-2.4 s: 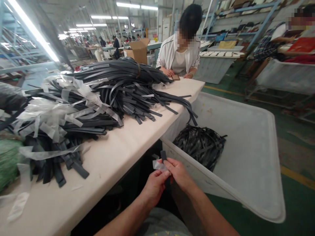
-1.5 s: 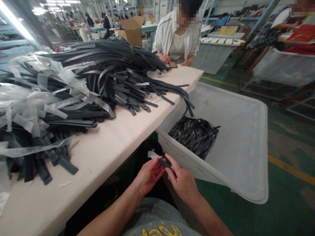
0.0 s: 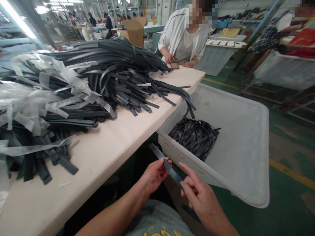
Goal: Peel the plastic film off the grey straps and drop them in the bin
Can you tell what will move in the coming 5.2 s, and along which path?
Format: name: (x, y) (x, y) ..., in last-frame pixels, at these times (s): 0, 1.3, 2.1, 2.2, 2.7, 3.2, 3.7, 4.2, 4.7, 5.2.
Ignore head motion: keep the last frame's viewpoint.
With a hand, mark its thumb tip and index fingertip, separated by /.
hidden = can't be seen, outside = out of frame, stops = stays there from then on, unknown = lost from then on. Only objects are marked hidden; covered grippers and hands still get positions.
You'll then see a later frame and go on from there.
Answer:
grey strap: (173, 174) (173, 168) (168, 167) (171, 170) (171, 173) (176, 179) (194, 217) (170, 180) (185, 175) (183, 174)
clear plastic film sleeve: (158, 153) (157, 154) (160, 158) (158, 156) (161, 159) (162, 160) (182, 197) (170, 180) (184, 178) (181, 177)
left hand: (163, 158)/(167, 159) (161, 157)/(164, 156) (167, 163)/(166, 164) (162, 157)/(161, 159) (164, 159)/(163, 160) (164, 158)/(164, 159) (157, 146)/(162, 148) (175, 167)/(178, 165) (181, 176)/(180, 179) (187, 169)/(190, 162)
right hand: (181, 180)/(177, 163) (180, 173)/(177, 158) (173, 171)/(170, 157) (175, 173)/(173, 157) (175, 178)/(167, 170) (183, 186)/(174, 181) (233, 226)/(224, 235) (204, 158)/(195, 161) (214, 142)/(204, 140) (202, 155)/(192, 153)

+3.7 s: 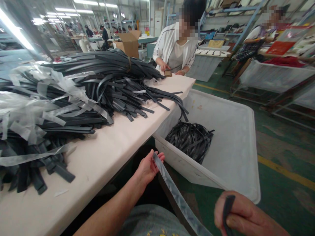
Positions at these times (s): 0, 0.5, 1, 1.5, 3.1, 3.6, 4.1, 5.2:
grey strap: (190, 215) (166, 182) (179, 175) (177, 173) hidden hidden hidden hidden
clear plastic film sleeve: (178, 197) (166, 182) (179, 178) (175, 176) hidden hidden hidden hidden
clear plastic film sleeve: (98, 109) (98, 109) (98, 109) (98, 109) (100, 108) (85, 124) (115, 140) (119, 139)
left hand: (153, 150)/(158, 152) (171, 169)/(174, 167) (176, 177)/(176, 180) (181, 168)/(184, 162) (110, 116)/(106, 119) (98, 142)/(94, 144) (121, 160)/(123, 163) (130, 146)/(131, 148)
right hand: (222, 217)/(215, 228) (196, 158)/(189, 161) (203, 142)/(195, 141) (193, 154)/(184, 153) unknown

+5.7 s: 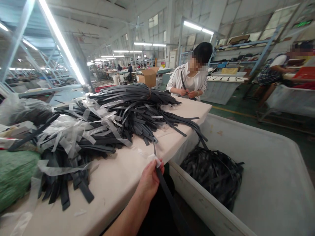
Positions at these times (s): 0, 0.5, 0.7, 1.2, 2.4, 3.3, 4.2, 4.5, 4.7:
clear plastic film sleeve: (152, 157) (168, 180) (166, 182) (163, 181) (225, 183) (198, 191) (198, 200) (193, 198) (197, 201)
grey strap: (166, 190) (178, 205) (180, 201) (197, 218) (231, 230) (200, 225) outside (197, 231) (199, 235)
left hand: (157, 159)/(158, 161) (179, 197)/(180, 202) (183, 205)/(184, 209) (173, 193)/(175, 196) (237, 221)/(234, 228) (204, 209)/(202, 214) (199, 210)/(198, 217) (195, 194)/(194, 197) (198, 200)/(198, 204)

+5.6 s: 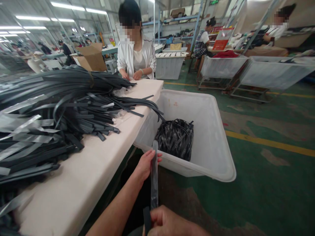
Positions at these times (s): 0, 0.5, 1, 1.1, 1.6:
clear plastic film sleeve: (155, 180) (158, 192) (148, 196) (150, 195) (165, 183)
grey strap: (154, 193) (157, 188) (150, 191) (152, 189) (167, 177)
left hand: (156, 151)/(158, 151) (149, 188)/(154, 183) (154, 185)/(160, 173) (158, 182)/(162, 181) (156, 183)/(159, 178)
right hand: outside (177, 153)/(172, 153) (160, 165)/(154, 165) (162, 165)/(156, 166) (188, 139)/(183, 139)

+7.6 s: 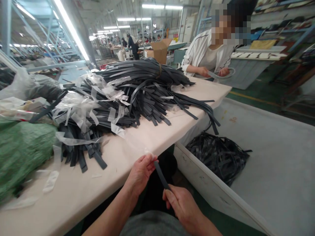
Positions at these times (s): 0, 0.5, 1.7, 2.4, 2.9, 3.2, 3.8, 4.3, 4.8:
grey strap: (162, 178) (162, 174) (220, 179) (201, 188) (200, 200) (197, 195) (206, 189) (188, 190) (206, 199)
clear plastic film sleeve: (133, 143) (141, 138) (230, 150) (203, 168) (201, 169) (199, 177) (209, 176) (194, 177) (208, 203)
left hand: (151, 154)/(152, 157) (156, 162)/(158, 165) (219, 187)/(212, 194) (205, 178)/(201, 183) (204, 172)/(200, 175) (203, 171)/(201, 176) (197, 173)/(204, 188) (203, 160)/(201, 162) (193, 186)/(194, 189)
right hand: (166, 189)/(165, 202) (163, 181)/(161, 195) unknown

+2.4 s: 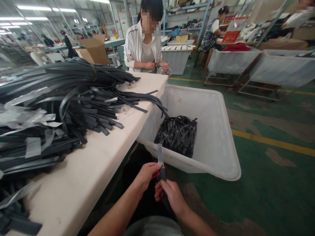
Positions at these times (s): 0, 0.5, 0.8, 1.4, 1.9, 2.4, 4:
grey strap: (163, 174) (165, 184) (162, 182) (165, 172) (149, 185) (162, 185) hidden
clear plastic film sleeve: (160, 155) (160, 156) (160, 164) (165, 160) (152, 169) (164, 188) hidden
left hand: (163, 163)/(163, 168) (162, 157)/(162, 161) (160, 158)/(162, 161) (159, 161)/(166, 171) (158, 148)/(159, 150) (152, 178)/(157, 178) (49, 156)/(55, 159)
right hand: (160, 179)/(156, 189) (162, 184)/(159, 196) (171, 175)/(164, 170) (165, 175)/(158, 172) (147, 209)/(141, 222) (178, 147)/(170, 147) unknown

